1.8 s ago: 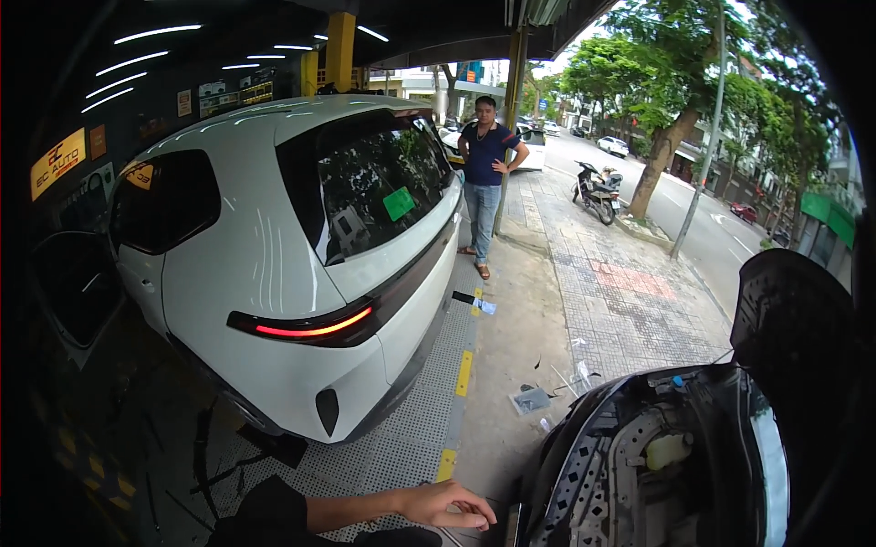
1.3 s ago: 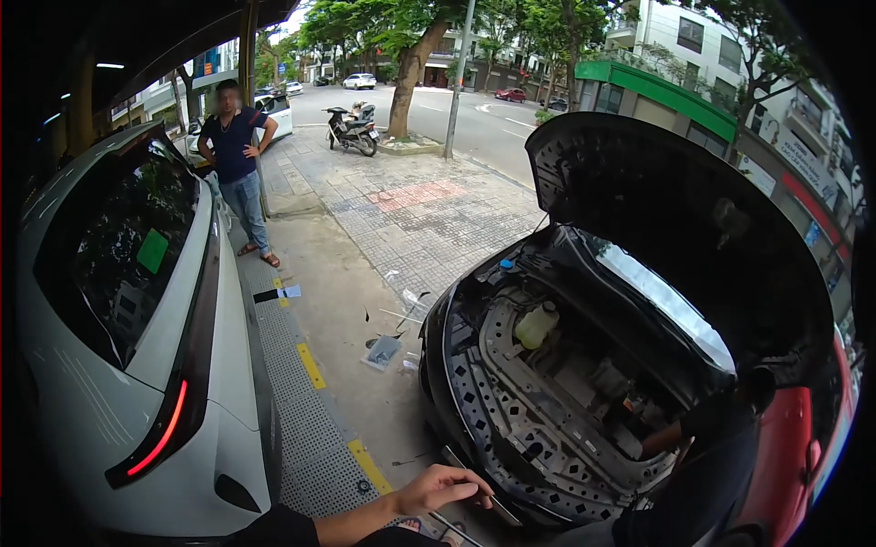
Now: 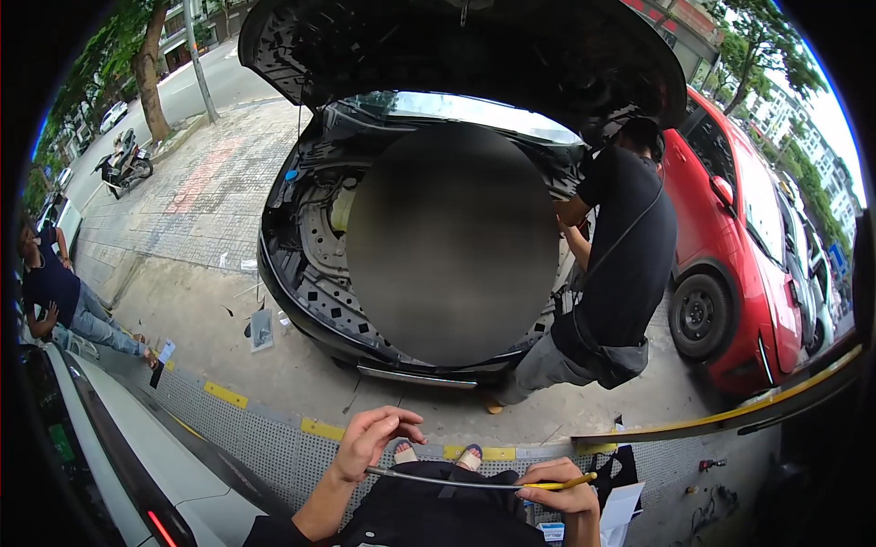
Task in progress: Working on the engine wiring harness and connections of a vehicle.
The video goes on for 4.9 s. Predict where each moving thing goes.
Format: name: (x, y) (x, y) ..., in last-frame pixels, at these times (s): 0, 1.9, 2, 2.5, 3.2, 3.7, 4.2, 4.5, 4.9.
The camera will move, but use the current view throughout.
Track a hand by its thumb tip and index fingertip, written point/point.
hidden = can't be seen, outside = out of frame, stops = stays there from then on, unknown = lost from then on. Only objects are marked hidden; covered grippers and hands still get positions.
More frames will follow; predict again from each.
T-handle socket wrench with yellow grip: (495, 487) (491, 502) (492, 503) (487, 497) (450, 491) (432, 488) (451, 487) stops
left hand: (393, 420)/(419, 421) (395, 434)/(422, 446) (396, 435)/(422, 447) (401, 434)/(428, 438) (398, 437)/(420, 443) (398, 439)/(418, 443) (419, 454)/(442, 451) (421, 456)/(438, 452) (408, 461)/(427, 460)
right hand: (522, 495)/(520, 489) (521, 509)/(525, 501) (520, 511)/(524, 502) (532, 503)/(532, 498) (533, 496)/(523, 490) (522, 484)/(524, 477) (542, 469)/(544, 465) stops

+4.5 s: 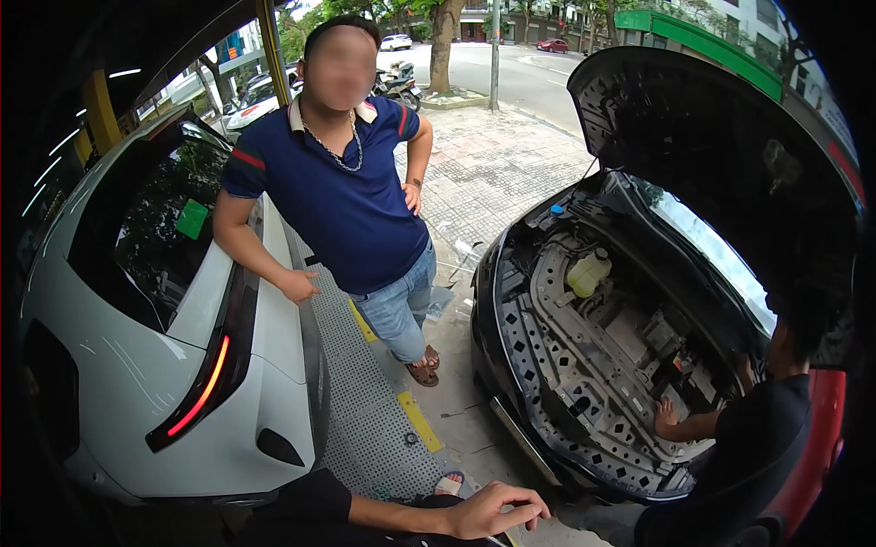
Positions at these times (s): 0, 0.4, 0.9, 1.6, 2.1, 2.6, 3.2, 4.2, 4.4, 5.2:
T-handle socket wrench with yellow grip: (499, 546) outside (745, 504) (784, 452) (777, 445) (771, 452) (758, 470) (744, 483) (737, 490) (709, 508)
left hand: (535, 511)/(542, 517) (525, 508)/(532, 516) (498, 484)/(503, 501) (490, 477)/(495, 490) (486, 477)/(492, 488) (487, 477)/(493, 489) (486, 478)/(493, 489) (489, 471)/(495, 483) (484, 463)/(492, 476) (482, 424)/(499, 433)

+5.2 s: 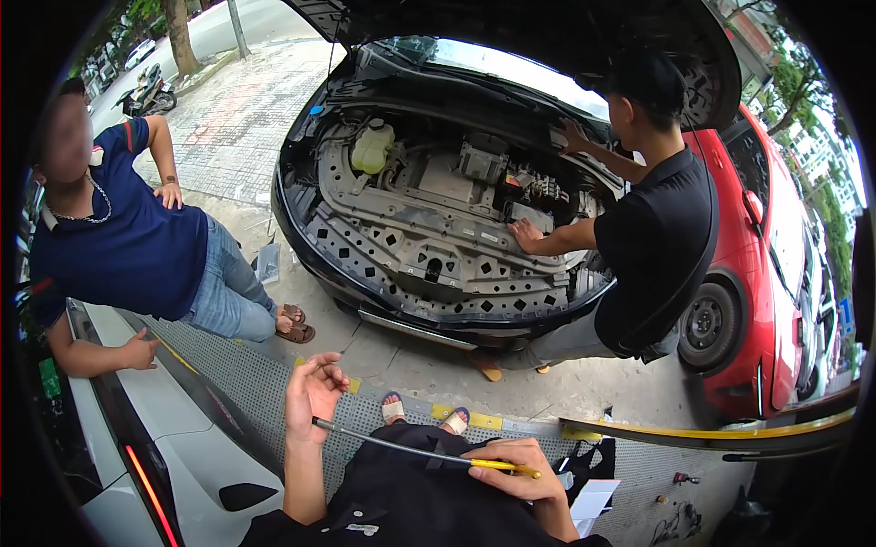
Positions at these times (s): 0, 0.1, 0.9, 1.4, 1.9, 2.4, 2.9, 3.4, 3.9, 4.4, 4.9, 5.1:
T-handle socket wrench with yellow grip: (438, 457) (440, 457) (514, 376) (551, 362) (548, 168) stops
left hand: (309, 361)/(333, 357) (311, 362)/(335, 358) (363, 362)/(377, 362) (334, 472)/(334, 474) (336, 412)/(341, 413) (333, 442)/(337, 444) (340, 425)/(342, 425) (338, 437)/(341, 438) (352, 426)/(355, 427) (363, 423)/(365, 424) (363, 375)/(365, 379) (359, 366)/(362, 370)
right hand: (474, 473)/(469, 459) (477, 473)/(472, 458) (538, 405)/(536, 398) (574, 383)/(568, 382) (563, 366)/(576, 348) (505, 467)/(508, 469) (510, 438)/(507, 437) (507, 450)/(504, 451) (521, 455)/(517, 454) (535, 468)/(533, 471) (517, 460)/(513, 461) (508, 466)/(503, 467)

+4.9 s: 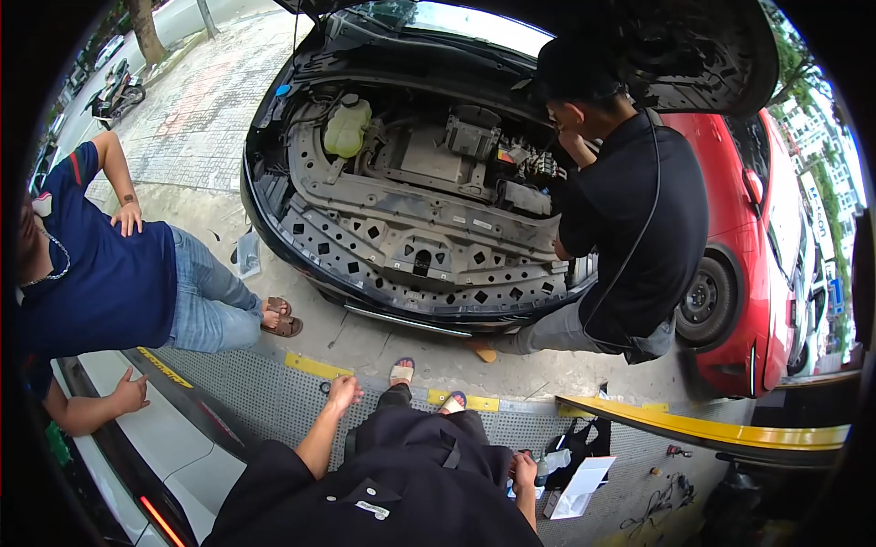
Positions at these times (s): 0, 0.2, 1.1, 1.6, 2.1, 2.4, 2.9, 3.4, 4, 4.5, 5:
left hand: (355, 379)/(358, 382) (350, 371)/(353, 373) (341, 378)/(343, 378) (325, 395)/(328, 396) (336, 375)/(340, 376) (332, 382)/(336, 386) stops
right hand: (516, 455)/(512, 455) (507, 462)/(503, 462) (491, 400)/(488, 400) (508, 419)/(504, 418) (497, 441)/(494, 441) (501, 433)/(498, 433) (498, 434)/(495, 433) stops

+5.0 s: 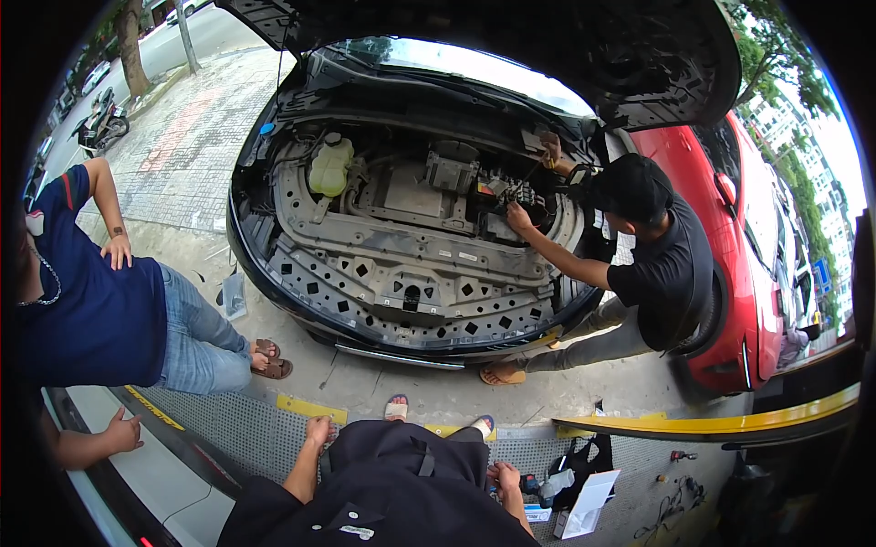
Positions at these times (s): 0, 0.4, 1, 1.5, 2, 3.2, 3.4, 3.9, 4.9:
left hand: (328, 419)/(332, 422) (327, 419)/(330, 422) (328, 418)/(331, 421) (341, 403)/(345, 410) (327, 413)/(329, 417) (340, 402)/(341, 405) (338, 400)/(339, 402) (324, 403)/(322, 401) (326, 395)/(323, 396)
right hand: (496, 464)/(494, 463) (496, 463)/(493, 463) (495, 463)/(492, 462) (506, 458)/(502, 459) (508, 456)/(507, 454) (511, 458)/(515, 455) (498, 415)/(495, 418) (511, 442)/(518, 440) (519, 456)/(520, 457)

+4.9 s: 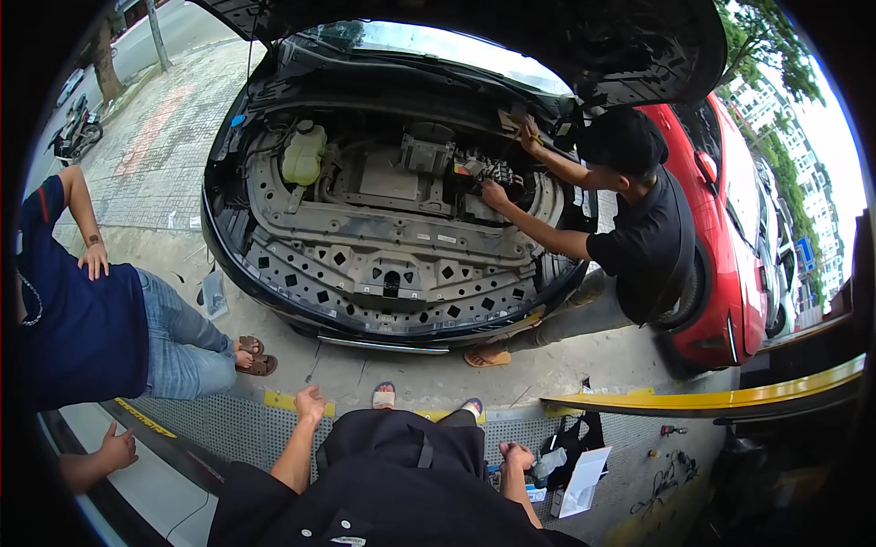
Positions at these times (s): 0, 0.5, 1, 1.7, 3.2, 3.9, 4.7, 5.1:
left hand: (318, 388)/(315, 389) (327, 406)/(328, 407) (331, 394)/(332, 392) (334, 394)/(334, 393) (337, 401)/(337, 400) stops
right hand: (513, 442)/(513, 443) (509, 447)/(508, 447) (517, 454)/(504, 458) (514, 450)/(507, 454) (511, 461)/(503, 465) stops

